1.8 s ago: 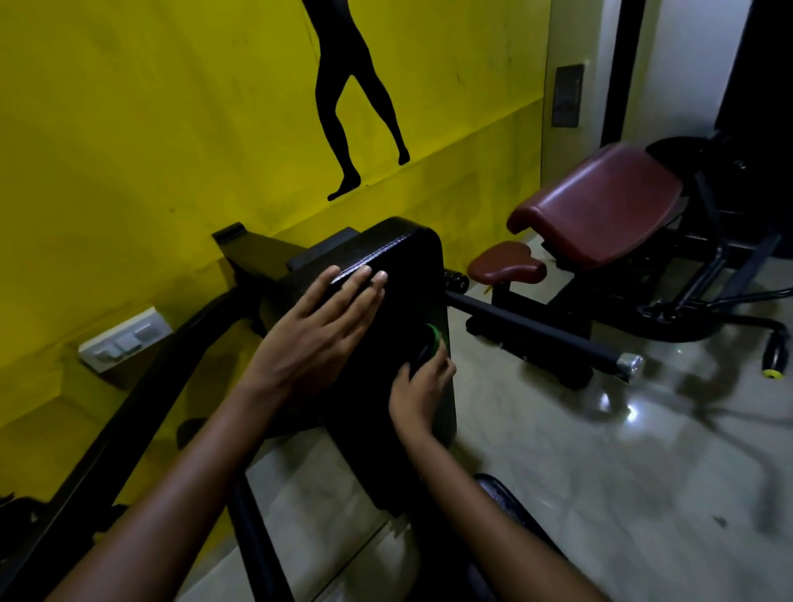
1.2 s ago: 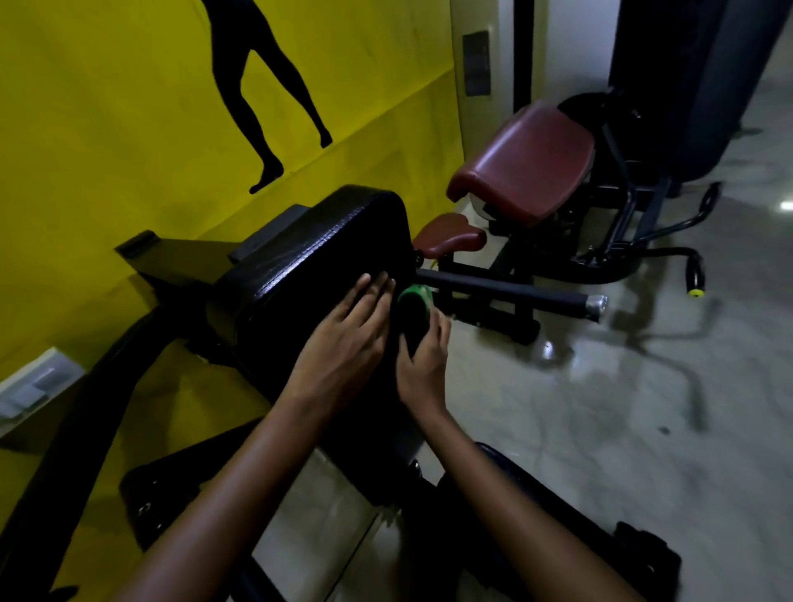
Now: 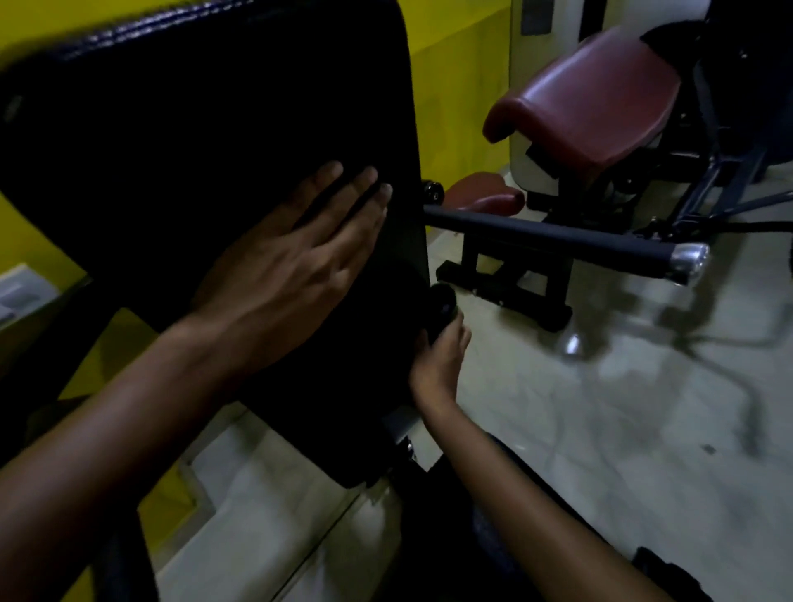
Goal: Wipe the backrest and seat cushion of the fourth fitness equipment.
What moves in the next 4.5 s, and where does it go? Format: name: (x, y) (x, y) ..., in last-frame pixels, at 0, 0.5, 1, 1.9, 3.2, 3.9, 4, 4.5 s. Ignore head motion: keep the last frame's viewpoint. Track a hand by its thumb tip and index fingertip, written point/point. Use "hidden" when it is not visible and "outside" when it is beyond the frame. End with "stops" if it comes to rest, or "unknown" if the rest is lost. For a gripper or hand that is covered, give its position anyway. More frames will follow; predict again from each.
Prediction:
green and black cleaning cloth: (429, 317) (413, 359) (370, 365) (316, 425) (374, 451) (402, 406) (403, 392) (402, 362)
left hand: (338, 258)/(368, 193) (336, 293)/(377, 238) (298, 272)/(362, 229) (304, 304)/(340, 248) (365, 369)/(381, 336) (368, 368)/(378, 336) (370, 365)/(378, 332) (375, 355)/(379, 321)
right hand: (421, 325)/(449, 300) (404, 365)/(432, 335) (336, 380)/(384, 330) (304, 465)/(313, 396) (379, 444)/(410, 442) (393, 408)/(425, 400) (396, 402)/(429, 384) (390, 374)/(426, 354)

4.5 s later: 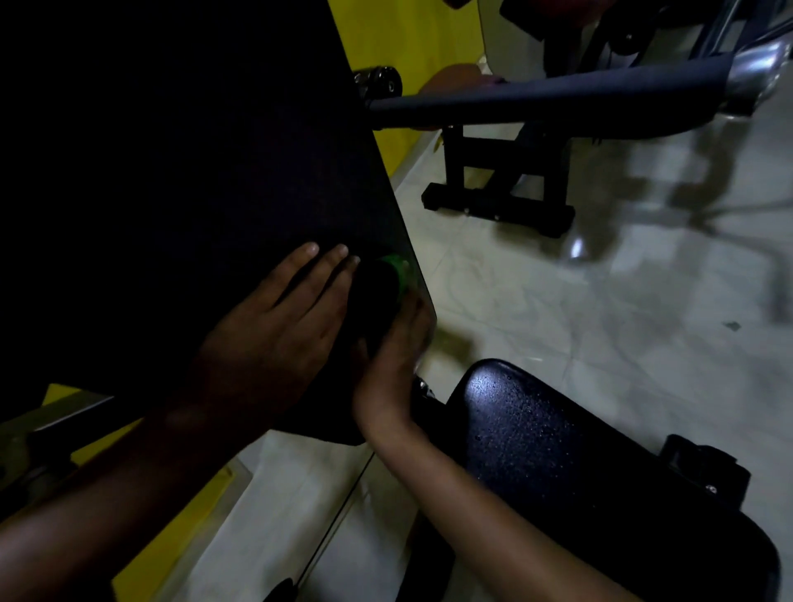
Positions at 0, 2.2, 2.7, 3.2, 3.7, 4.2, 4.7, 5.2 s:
green and black cleaning cloth: (380, 302) (417, 343) outside outside (392, 109) (394, 133) (400, 166) (406, 175)
left hand: (330, 301)/(332, 255) (343, 272)/(350, 245) outside outside outside outside (315, 30)/outside (335, 58)/outside
right hand: (367, 320)/(409, 286) (401, 325)/(424, 313) outside outside (368, 90)/(367, 70) (373, 114)/(374, 92) (385, 148)/(394, 145) (390, 159)/(397, 151)

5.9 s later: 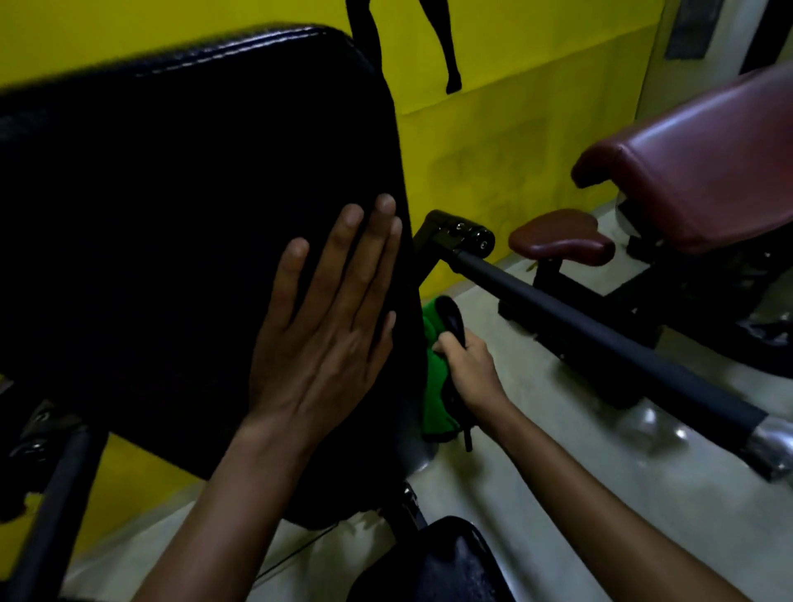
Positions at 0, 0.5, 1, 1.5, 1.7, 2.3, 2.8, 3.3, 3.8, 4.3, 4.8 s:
green and black cleaning cloth: (442, 369) (442, 377) (441, 389) (439, 387) (440, 411) (442, 417) (446, 439) (447, 461) (443, 481) (477, 422) (257, 91)
left hand: (387, 303)/(386, 217) (382, 329)/(362, 279) (386, 349)/(353, 304) (406, 371)/(388, 335) (407, 388)/(392, 350) (396, 419)/(386, 386) (404, 442)/(386, 418) (406, 438)/(387, 419) (379, 469)/(377, 432) (335, 473)/(309, 396) (218, 542)/(188, 402)
right hand: (432, 340)/(438, 351) (434, 350)/(430, 348) (430, 365)/(421, 359) (436, 370)/(423, 356) (435, 391)/(427, 383) (437, 402)/(432, 392) (441, 422)/(439, 424) (444, 436)/(440, 439) (445, 447)/(421, 463) (472, 388)/(471, 368) unknown

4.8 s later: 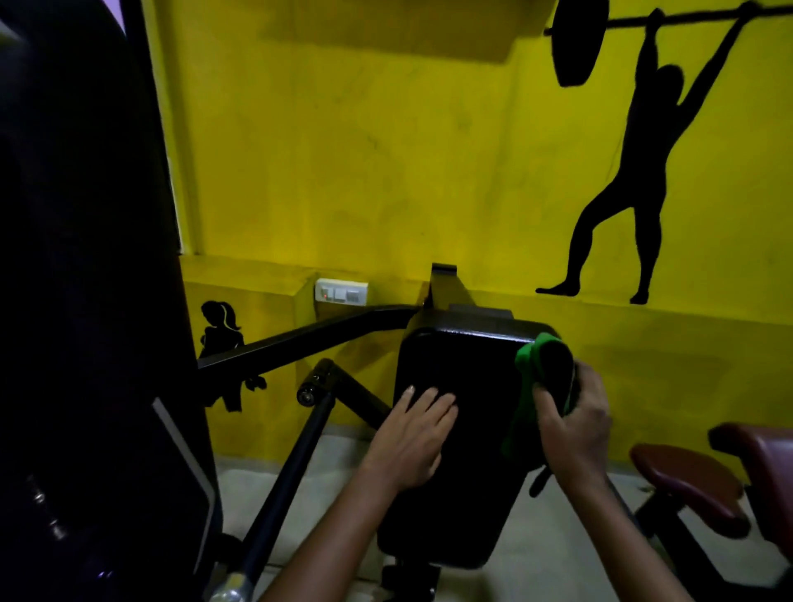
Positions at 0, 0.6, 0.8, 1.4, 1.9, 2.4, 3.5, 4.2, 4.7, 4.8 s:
green and black cleaning cloth: (541, 391) (422, 322) (391, 327) (390, 375) (384, 384) (379, 407) (384, 439) (384, 480) (393, 501) (396, 506)
left hand: (428, 484)/(440, 429) (385, 444)/(405, 401) (338, 426)/(357, 392) (308, 455)/(306, 418) (310, 454)/(302, 419) (301, 452)/(300, 422) (309, 457)/(302, 423) (305, 451)/(301, 422) stops
right hand: (538, 384)/(553, 355) (416, 344)/(424, 302) (368, 348)/(383, 326) (373, 409)/(386, 401) (358, 414)/(372, 408) (358, 435)/(368, 423) (355, 473)/(362, 468) (354, 509)/(358, 500) unknown

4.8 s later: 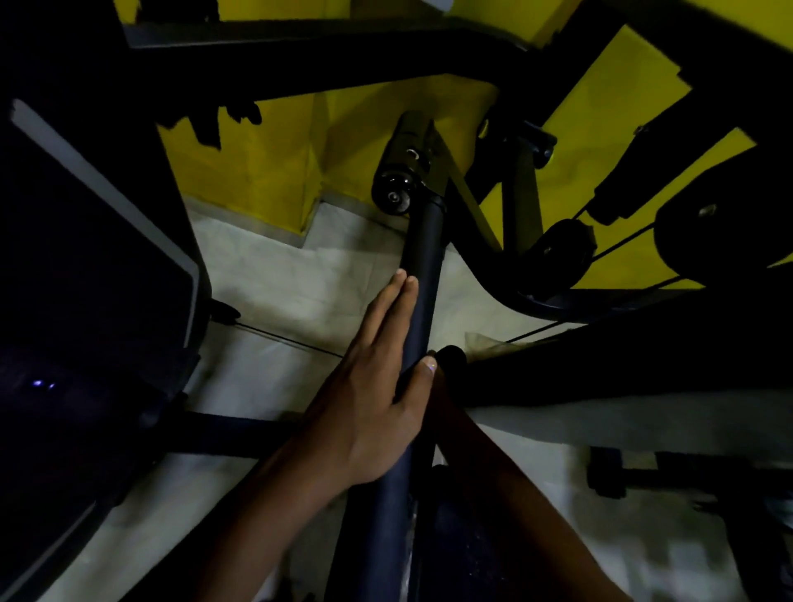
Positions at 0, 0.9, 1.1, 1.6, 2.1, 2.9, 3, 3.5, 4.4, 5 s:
green and black cleaning cloth: (508, 401) (544, 484) (566, 512) (542, 521) (517, 579) (506, 546) (514, 499) (489, 568) (444, 583) outside
left hand: (438, 360)/(422, 266) (557, 449)/(552, 359) (579, 515)/(575, 435) (469, 529)/(468, 474) (464, 538)/(459, 482) (458, 537)/(450, 482) (458, 536)/(450, 480) (446, 539)/(448, 479) (430, 482)/(444, 469) (472, 528)/(487, 499)

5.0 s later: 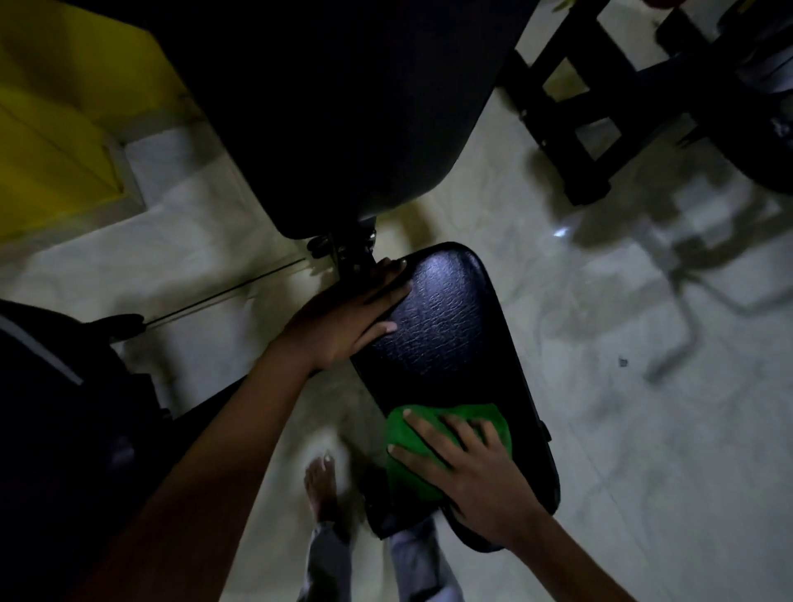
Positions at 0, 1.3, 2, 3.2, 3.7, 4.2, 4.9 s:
green and black cleaning cloth: (440, 447) (477, 452) (518, 411) (516, 317) (504, 299) (524, 343) (568, 472)
left hand: (395, 323)/(403, 285) (437, 355)/(440, 312) (445, 357)/(443, 311) (457, 310)/(438, 269) (459, 310)/(439, 267) (464, 321)/(447, 274) (484, 343)/(478, 296)
right hand: (446, 505)/(394, 450) (470, 492)/(443, 419) (497, 443)/(498, 381) (504, 301)/(498, 286) (495, 296)/(494, 277) (502, 328)/(507, 308) (547, 446)/(553, 427)

